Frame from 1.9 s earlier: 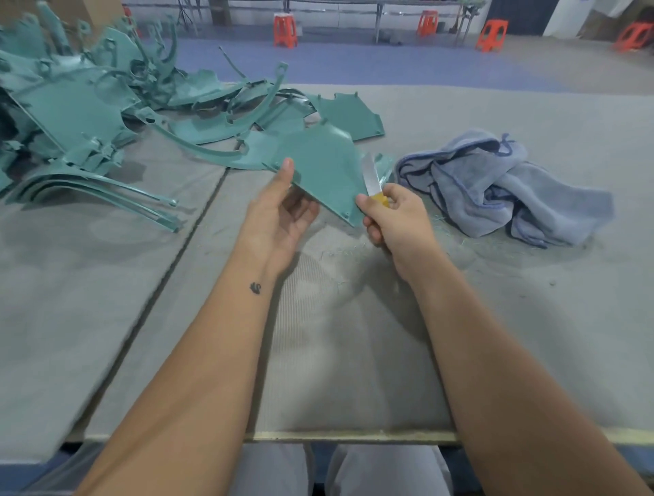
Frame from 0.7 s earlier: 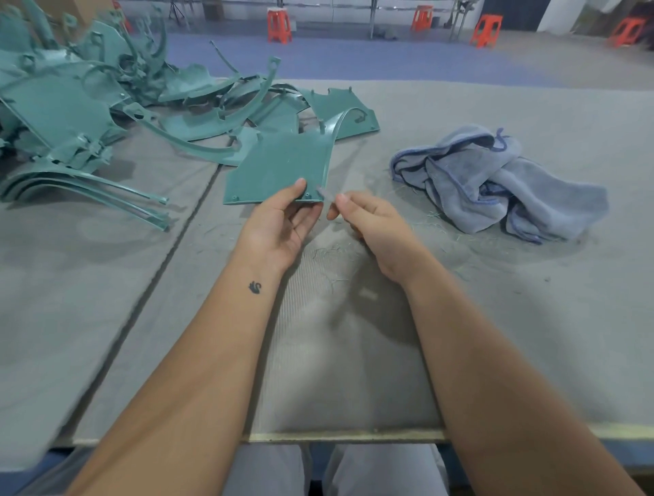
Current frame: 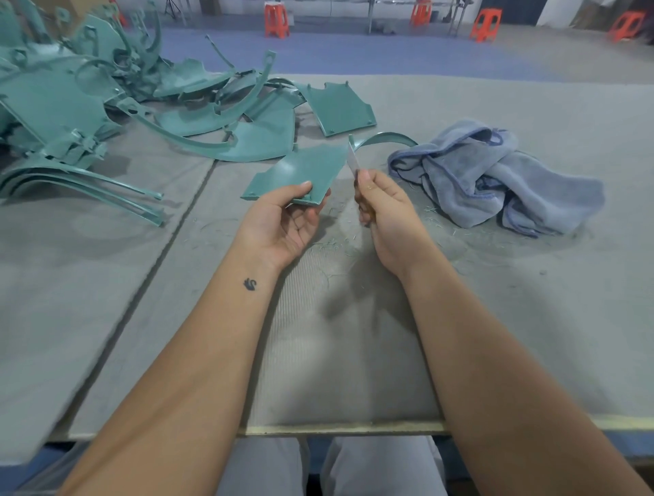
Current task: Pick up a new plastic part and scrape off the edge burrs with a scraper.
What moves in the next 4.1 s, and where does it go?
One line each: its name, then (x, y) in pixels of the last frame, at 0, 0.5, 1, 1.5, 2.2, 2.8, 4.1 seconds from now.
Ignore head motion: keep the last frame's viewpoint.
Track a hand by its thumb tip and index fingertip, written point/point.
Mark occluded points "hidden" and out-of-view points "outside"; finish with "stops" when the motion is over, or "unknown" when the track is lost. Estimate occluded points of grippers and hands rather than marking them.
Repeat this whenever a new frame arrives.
green plastic panel with curved arm: (305, 172) (302, 172) (311, 171) (290, 156) (310, 174) (297, 172) (345, 126)
yellow-handled scraper: (356, 169) (344, 175) (392, 179) (317, 195) (354, 171) (407, 181) (378, 206)
left hand: (312, 187)/(317, 183) (312, 188)/(318, 182) (312, 194)/(315, 188) (303, 183)/(308, 183) (310, 194)/(314, 192) (278, 188)/(285, 184) (320, 189)/(328, 192)
right hand: (354, 175)/(357, 192) (346, 180)/(346, 202) (386, 164)/(378, 174) (323, 197)/(328, 216) (359, 174)/(357, 191) (411, 168)/(401, 179) (374, 179)/(365, 192)

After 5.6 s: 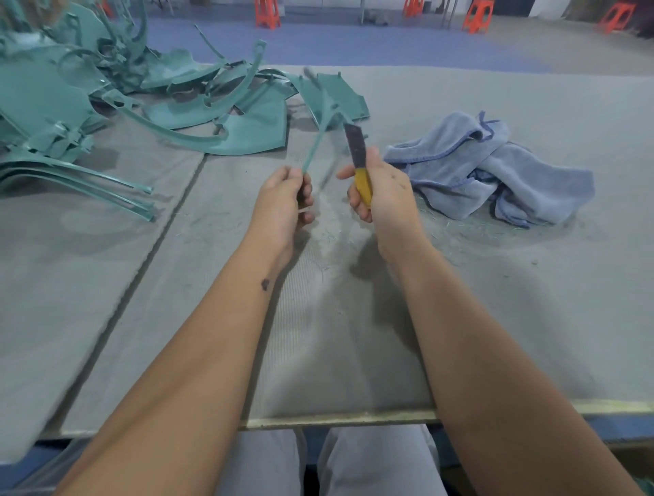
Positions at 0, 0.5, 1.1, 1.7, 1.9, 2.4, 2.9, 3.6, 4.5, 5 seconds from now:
green plastic panel with curved arm: (323, 107) (332, 120) (345, 122) (349, 125) (352, 125) (349, 121) (372, 124) (323, 151) (344, 141) (345, 141)
yellow-handled scraper: (361, 172) (325, 188) (315, 190) (327, 184) (328, 182) (355, 169) (373, 171) (348, 169) (320, 182) (321, 183)
left hand: (297, 172)/(307, 184) (299, 154)/(328, 188) (336, 196)/(345, 182) (340, 185)/(344, 195) (342, 182)/(345, 194) (327, 184)/(324, 214) (313, 178)/(323, 188) (318, 192)/(341, 191) (323, 190)/(329, 206) (335, 182)/(335, 206)
right hand: (367, 149)/(340, 178) (333, 178)/(335, 199) (327, 182)/(337, 207) (336, 176)/(350, 202) (339, 173)/(351, 201) (360, 161)/(372, 193) (380, 162)/(367, 178) (346, 175)/(343, 178) (329, 184)/(329, 204) (334, 184)/(330, 199)

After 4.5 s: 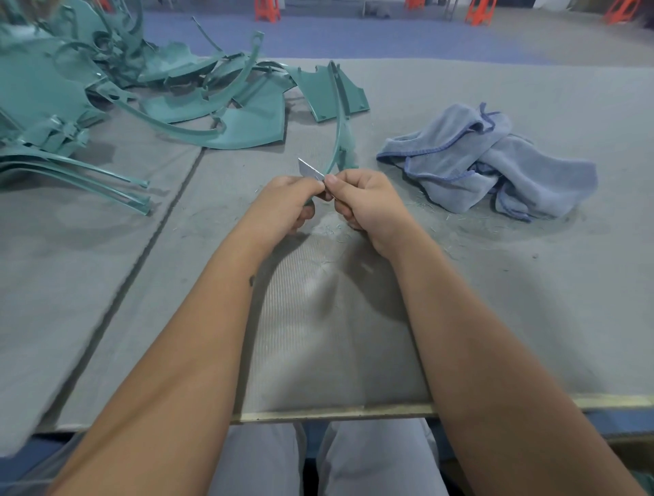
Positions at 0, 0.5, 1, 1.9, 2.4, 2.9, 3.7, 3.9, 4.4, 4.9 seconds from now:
green plastic panel with curved arm: (342, 133) (343, 133) (352, 126) (365, 122) (367, 127) (366, 124) (361, 121) (365, 120) (362, 116) (360, 142)
yellow-handled scraper: (318, 175) (319, 176) (327, 166) (343, 163) (326, 172) (329, 167) (330, 156) (357, 151) (354, 149) (377, 144)
left hand: (321, 183)/(327, 199) (333, 175)/(333, 200) (336, 167)/(308, 205) (326, 174)/(320, 203) (336, 175)/(333, 200) (336, 168)/(330, 197) (338, 161)/(314, 196) (344, 168)/(314, 200) (336, 171)/(309, 204) (326, 178)/(305, 206)
right hand: (327, 177)/(327, 197) (332, 177)/(328, 192) (339, 164)/(339, 184) (349, 159)/(348, 180) (338, 174)/(334, 191) (341, 169)/(335, 183) (344, 159)/(339, 177) (367, 152)/(362, 171) (367, 147)/(362, 164) (380, 142)/(372, 158)

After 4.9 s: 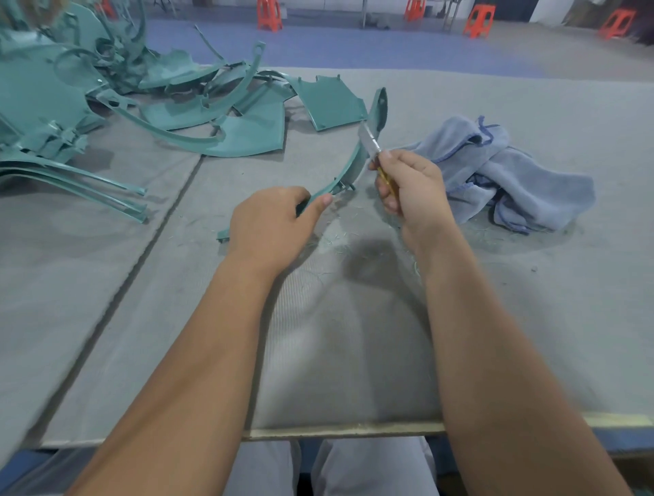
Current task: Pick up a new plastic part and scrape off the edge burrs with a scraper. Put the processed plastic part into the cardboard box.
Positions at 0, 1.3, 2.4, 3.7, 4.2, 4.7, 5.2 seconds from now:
green plastic panel with curved arm: (360, 153) (360, 152) (258, 39) (387, 144) (423, 122) outside outside
yellow-handled scraper: (376, 155) (350, 156) (378, 214) (385, 218) stops
left hand: (325, 188)/(303, 216) (332, 169)/(310, 204) (225, 131)/(247, 137) (297, 175)/(294, 173) (309, 164)/(314, 168) outside outside
right hand: (379, 154)/(372, 169) (360, 157)/(354, 171) (384, 179)/(379, 167) (409, 151)/(412, 147) (396, 162)/(402, 154) outside outside

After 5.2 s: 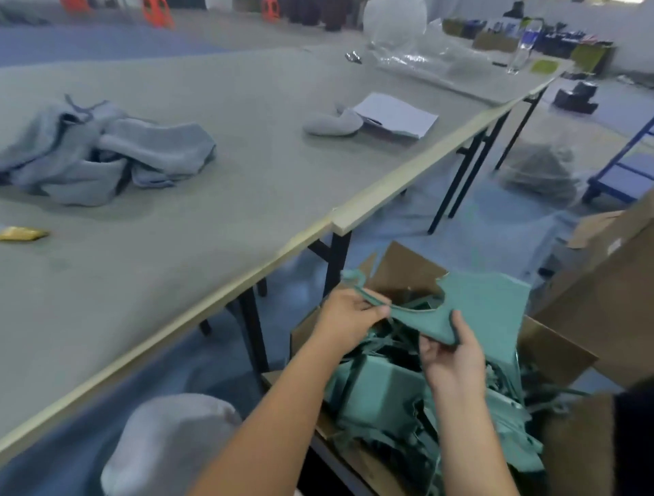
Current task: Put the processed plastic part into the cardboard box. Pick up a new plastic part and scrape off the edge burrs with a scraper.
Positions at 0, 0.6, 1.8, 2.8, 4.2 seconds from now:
green plastic panel with curved arm: (478, 307) (487, 360) hidden hidden hidden
yellow-handled scraper: (18, 234) hidden outside outside outside
left hand: (388, 306)/(390, 304) (358, 323)/(359, 325) outside outside outside
right hand: (447, 309)/(443, 301) (406, 347)/(405, 348) outside/(7, 219) outside outside

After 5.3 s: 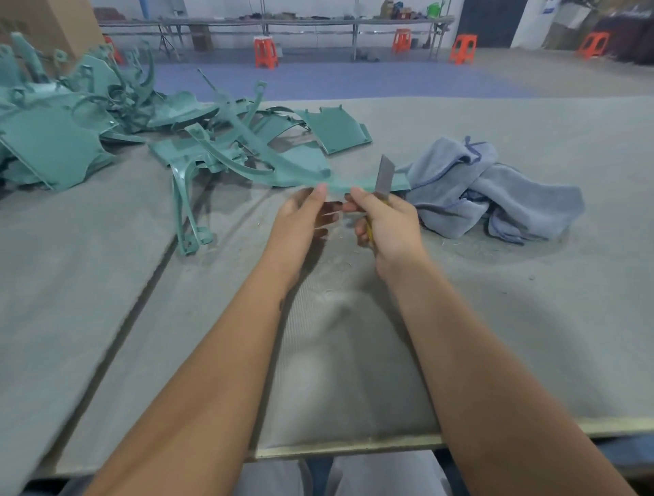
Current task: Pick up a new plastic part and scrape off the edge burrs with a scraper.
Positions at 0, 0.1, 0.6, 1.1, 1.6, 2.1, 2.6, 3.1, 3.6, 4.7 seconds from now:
yellow-handled scraper: (380, 192) (373, 197) (370, 195) (373, 195) (355, 212) (311, 217) (310, 227) (313, 223) (321, 211) (405, 174)
green plastic panel with curved arm: (342, 184) (344, 191) (307, 185) (320, 175) (306, 177) (333, 185) (333, 192) (335, 189) (339, 182) (363, 141)
left hand: (324, 185)/(333, 191) (314, 184)/(324, 187) (253, 192)/(259, 191) (309, 210)/(295, 182) (298, 201)/(295, 185) (309, 203)/(324, 201) (307, 214)/(325, 210) (308, 213)/(322, 210) (311, 210)/(324, 207) (292, 191)/(275, 180)
right hand: (352, 191)/(349, 195) (345, 197)/(344, 203) (349, 182)/(339, 196) (349, 201)/(351, 200) (364, 180)/(323, 206) (313, 215)/(313, 227) (313, 228)/(309, 235) (321, 224)/(314, 231) (333, 208)/(327, 216) (385, 173)/(391, 174)

